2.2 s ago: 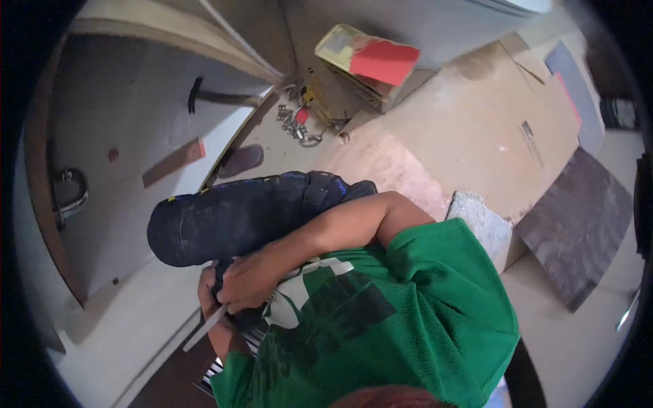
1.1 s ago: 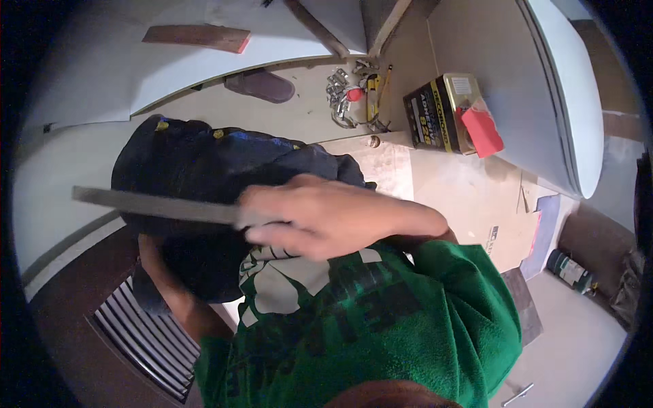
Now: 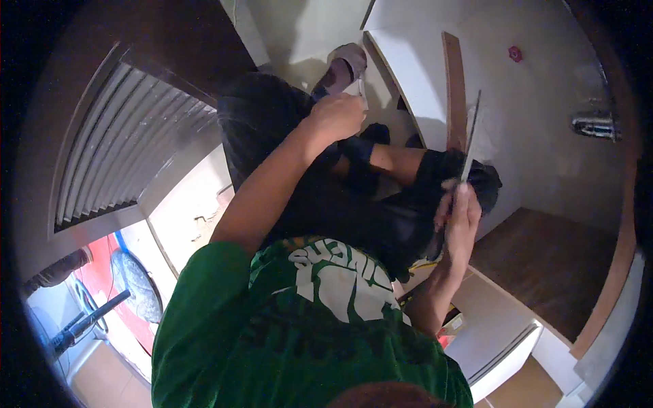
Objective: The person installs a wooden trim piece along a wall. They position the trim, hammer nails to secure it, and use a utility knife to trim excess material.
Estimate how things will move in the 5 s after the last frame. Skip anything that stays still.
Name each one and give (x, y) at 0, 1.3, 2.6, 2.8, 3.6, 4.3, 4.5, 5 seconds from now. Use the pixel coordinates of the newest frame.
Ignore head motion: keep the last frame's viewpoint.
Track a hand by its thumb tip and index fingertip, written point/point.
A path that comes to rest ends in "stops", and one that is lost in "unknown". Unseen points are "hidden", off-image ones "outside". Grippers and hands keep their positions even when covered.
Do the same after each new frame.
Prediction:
flat metal file with red and black handle: (469, 155) (402, 41) outside outside (411, 2) outside outside (408, 3)
left hand: (362, 119)/(356, 114) outside outside outside outside outside outside outside
right hand: (467, 184)/(449, 186) (406, 58)/(400, 71) (416, 11)/(411, 21) (414, 13)/(410, 22) (414, 20)/(409, 27) (407, 16)/(405, 23) (401, 13)/(400, 20) (403, 21)/(403, 26)

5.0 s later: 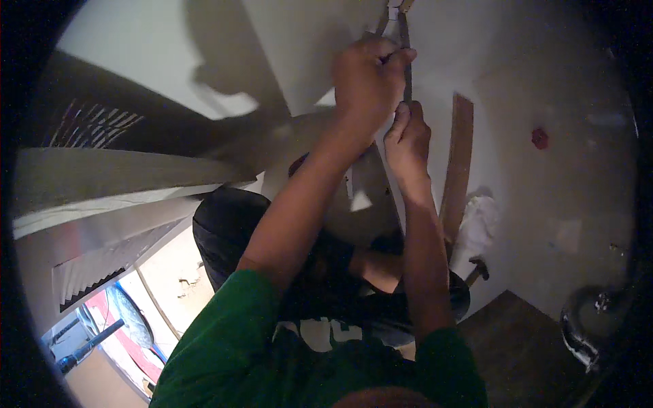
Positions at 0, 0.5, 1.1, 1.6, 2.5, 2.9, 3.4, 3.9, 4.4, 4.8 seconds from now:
flat metal file with red and black handle: (408, 80) (394, 68) (395, 76) (395, 83) (401, 83) (395, 83) (388, 85) (389, 88) (386, 91) (374, 137)
left hand: (408, 55)/(402, 57) (397, 43)/(387, 41) (401, 55)/(387, 54) (397, 62)/(386, 62) (397, 56)/(394, 59) (391, 62)/(390, 67) (391, 61)/(382, 66) (393, 65)/(383, 69) (389, 66)/(380, 70) (368, 97)/(361, 95)
right hand: (398, 104)/(399, 106) (387, 93)/(391, 96) (385, 95)/(389, 95) (384, 101)/(386, 104) (392, 102)/(394, 104) (390, 107)/(392, 110) (380, 108)/(385, 110) (379, 109)/(383, 110) (378, 109)/(380, 112) (372, 162)/(379, 160)

